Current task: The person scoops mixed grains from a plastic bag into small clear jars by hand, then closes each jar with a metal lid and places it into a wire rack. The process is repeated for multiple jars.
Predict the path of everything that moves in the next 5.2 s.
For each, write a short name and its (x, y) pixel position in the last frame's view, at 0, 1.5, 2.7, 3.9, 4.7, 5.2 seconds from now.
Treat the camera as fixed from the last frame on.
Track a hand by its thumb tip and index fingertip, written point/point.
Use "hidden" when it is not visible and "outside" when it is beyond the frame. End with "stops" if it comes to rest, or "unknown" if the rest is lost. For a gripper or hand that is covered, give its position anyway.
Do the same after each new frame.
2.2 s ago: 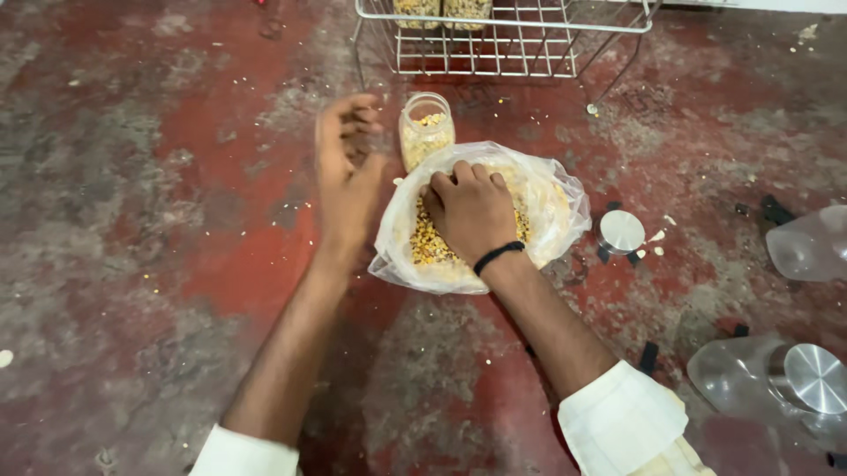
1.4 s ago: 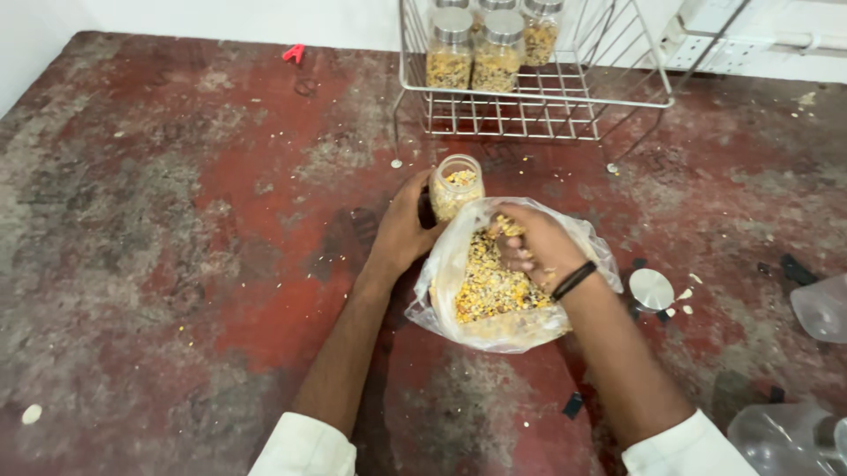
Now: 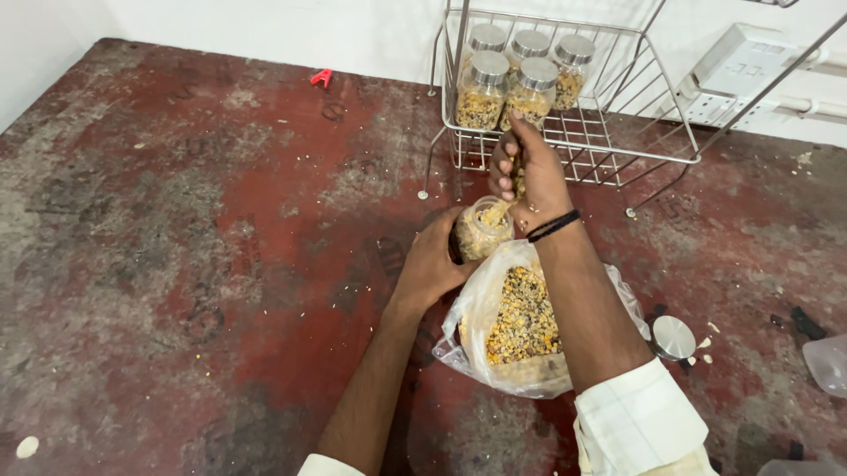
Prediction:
small clear jar: (483, 230) (481, 225) (478, 219) (636, 322) (629, 320) (564, 227)
left hand: (490, 260)/(465, 209) (475, 246)/(445, 199) (474, 236)/(439, 193) (613, 358)/(601, 270) (604, 355)/(600, 269) (526, 261)/(503, 168)
right hand: (517, 115)/(517, 152) (519, 324)/(547, 332) (504, 304)/(517, 298) (756, 206)/(751, 253) (788, 210)/(745, 273) (521, 307)/(530, 302)

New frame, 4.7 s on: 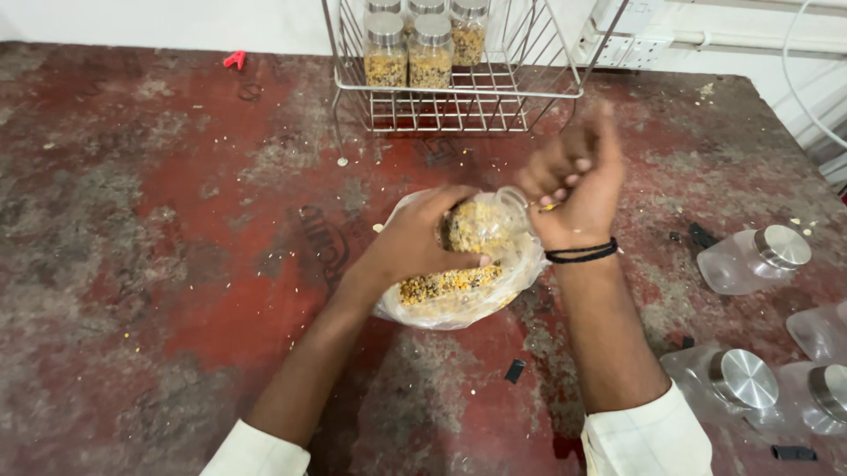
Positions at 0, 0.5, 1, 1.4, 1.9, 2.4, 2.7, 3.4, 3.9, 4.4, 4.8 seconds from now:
small clear jar: (484, 225) (395, 136) (389, 123) (388, 126) (397, 128) (495, 190) (515, 248) (526, 238) (524, 233) (535, 238) (527, 234)
round metal lid: (585, 256) (585, 256) (585, 256) (585, 256) (572, 246) (600, 197) (561, 236) (574, 219) (565, 216) (585, 221) (568, 212)
left hand: (488, 266)/(480, 189) (396, 187)/(367, 101) (391, 174)/(352, 84) (388, 178)/(352, 84) (403, 172)/(376, 87) (498, 235)/(476, 159) (526, 285)/(517, 206) (538, 277)/(516, 199) (533, 276)/(511, 197) (543, 283)/(522, 202) (539, 273)/(513, 196)
right hand: (614, 106)/(591, 171) (422, 238)/(433, 234) (406, 242)/(427, 226) (430, 283)/(442, 257) (557, 242)/(574, 213) (585, 214)/(614, 186) (536, 245)/(549, 208) (567, 244)/(565, 191) (543, 244)/(570, 186) (559, 241)/(571, 204) (537, 241)/(561, 197)

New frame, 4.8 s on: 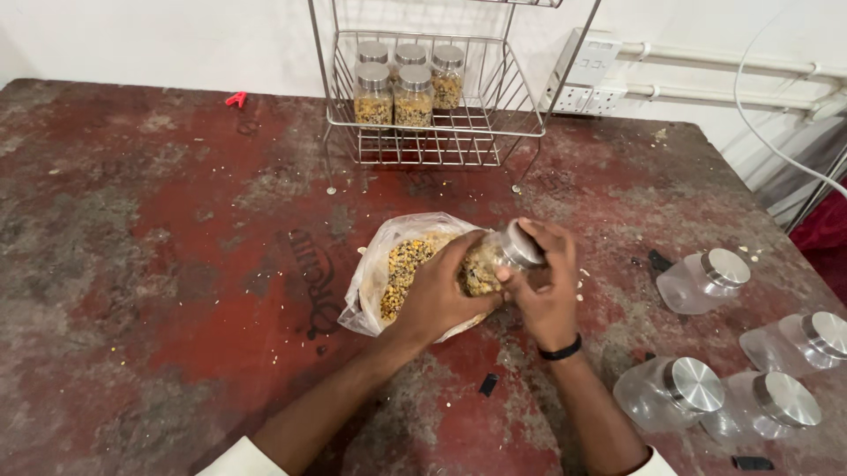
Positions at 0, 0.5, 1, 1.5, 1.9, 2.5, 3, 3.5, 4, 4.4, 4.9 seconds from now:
small clear jar: (494, 263) (478, 244) (468, 225) (474, 313) (441, 246) (463, 76) (454, 92) (461, 111) stops
round metal lid: (525, 243) (496, 220) (479, 201) (490, 310) (444, 230) (455, 34) (452, 63) (462, 77) stops
small clear jar: (659, 393) (659, 393) (659, 393) (659, 393) (659, 393) (659, 393) (659, 393) (659, 393) (684, 379) (632, 321) (505, 354)
round metal lid: (696, 385) (696, 385) (696, 385) (696, 385) (696, 385) hidden hidden hidden (716, 365) (654, 290) (536, 334)
left hand: (506, 299)/(482, 230) (495, 277)/(457, 215) (483, 263)/(449, 200) (493, 359)/(481, 263) (453, 279)/(408, 205) (364, 187)/(339, 176) (372, 192)/(343, 178) (352, 182)/(327, 170) (647, 310)/(640, 257) (648, 358)/(610, 265) (508, 406)/(502, 314)
right hand: (503, 270)/(524, 231) (534, 263)/(553, 222) (502, 279)/(546, 235) (480, 294)/(490, 273) (421, 280)/(452, 205) (451, 88)/(498, 47) (451, 100)/(465, 89) (539, 156)/(552, 126) (708, 404)/(699, 341) (644, 313)/(637, 295) (535, 364)/(533, 334)

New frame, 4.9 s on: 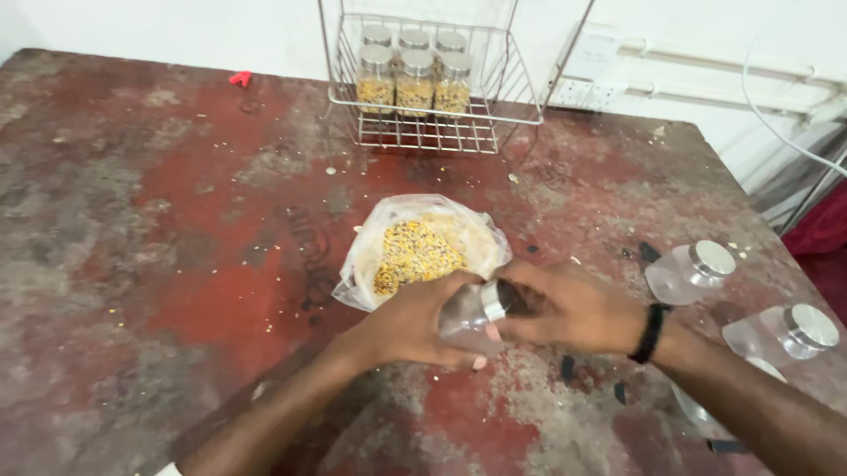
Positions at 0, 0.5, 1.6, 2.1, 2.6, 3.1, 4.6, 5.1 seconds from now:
small clear jar: (470, 317) (418, 324) (342, 202) (342, 205) (325, 228) stops
round metal lid: (499, 300) (458, 301) (507, 238) (517, 241) (527, 244) stops
plastic bag of mixed grains: (423, 254) (423, 254) (423, 254) (437, 249) (430, 242) (443, 254) (447, 257) (448, 261)
left hand: (472, 368)/(476, 286) (409, 365)/(427, 281) (367, 220)/(327, 183) (371, 228)/(313, 177) (369, 219)/(331, 174) (512, 218)/(515, 194) (524, 205)/(523, 178) (384, 329)/(407, 293)
right hand: (497, 328)/(501, 304) (490, 330)/(466, 300) (495, 260)/(523, 243) (504, 222)/(503, 218) (501, 206)/(492, 203) (516, 209)/(507, 210) (528, 227)/(513, 225) (518, 243)/(509, 233)

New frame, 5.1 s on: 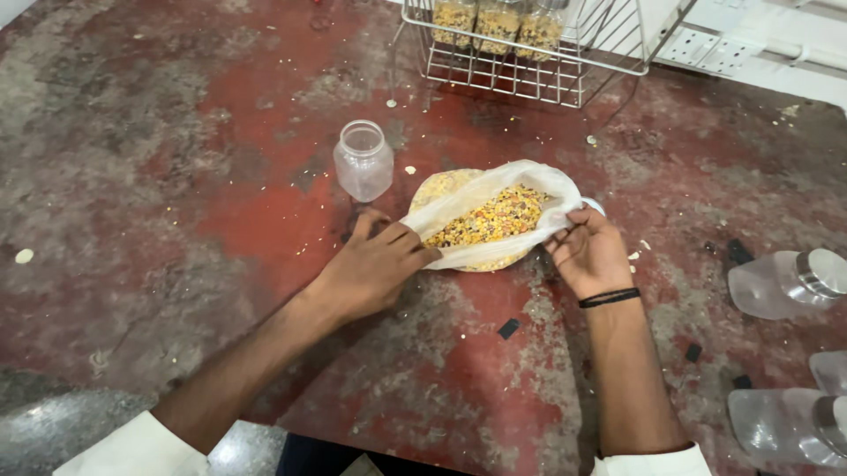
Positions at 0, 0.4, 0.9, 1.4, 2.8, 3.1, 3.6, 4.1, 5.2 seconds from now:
small clear jar: (363, 161) (363, 161) (363, 161) (363, 161) (363, 161) (363, 161) (356, 152) (351, 156) (438, 201)
plastic bag of mixed grains: (490, 218) (494, 222) (482, 224) (481, 218) (492, 231) (474, 226) stops
left hand: (409, 277)/(439, 245) (430, 219)/(428, 204) (405, 180)/(429, 182) (432, 169)/(441, 180) (456, 219)/(475, 185) (402, 192)/(379, 129) (375, 180)/(333, 117) (370, 181)/(333, 126) (452, 239)/(433, 169)
right hand: (572, 212)/(564, 199) (579, 222)/(564, 216) (577, 202)/(557, 207) (570, 203)/(556, 198) (522, 225)/(519, 208) (476, 209)/(488, 201) (476, 211)/(486, 195) (441, 217)/(456, 217) (541, 84)/(542, 119)

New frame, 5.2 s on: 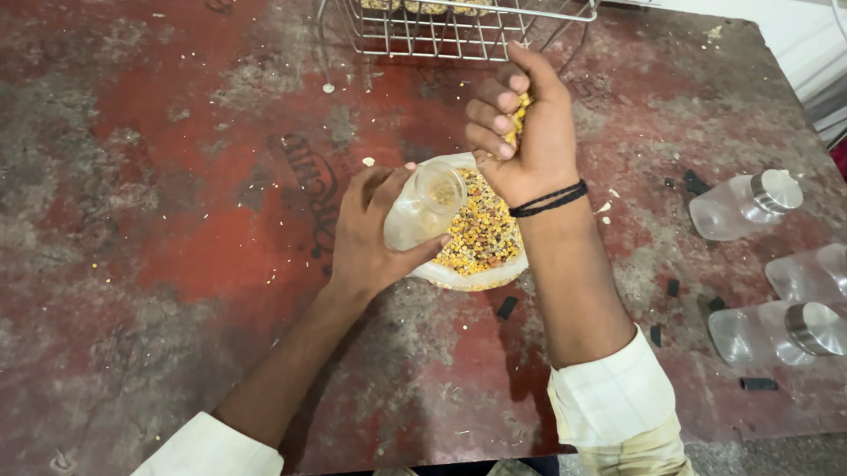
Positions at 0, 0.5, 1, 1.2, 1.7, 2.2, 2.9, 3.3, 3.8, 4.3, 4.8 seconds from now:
small clear jar: (423, 208) (420, 204) (398, 189) (364, 173) (361, 175) (397, 189) (410, 193) stops
left hand: (443, 242)/(408, 169) (444, 241)/(409, 164) (424, 221)/(378, 150) (402, 195)/(339, 136) (401, 199)/(340, 138) (426, 223)/(378, 149) (430, 234)/(394, 160) (431, 241)/(395, 164) (440, 249)/(403, 168) stops
right hand: (518, 48)/(527, 90) (496, 48)/(487, 107) (510, 81)/(527, 134) (464, 167)/(473, 171) (417, 212)/(435, 211) (452, 139)/(464, 175) (483, 102)/(499, 139) (493, 53)/(506, 108) (482, 51)/(489, 108) (463, 60)/(465, 112) (451, 68)/(463, 118)

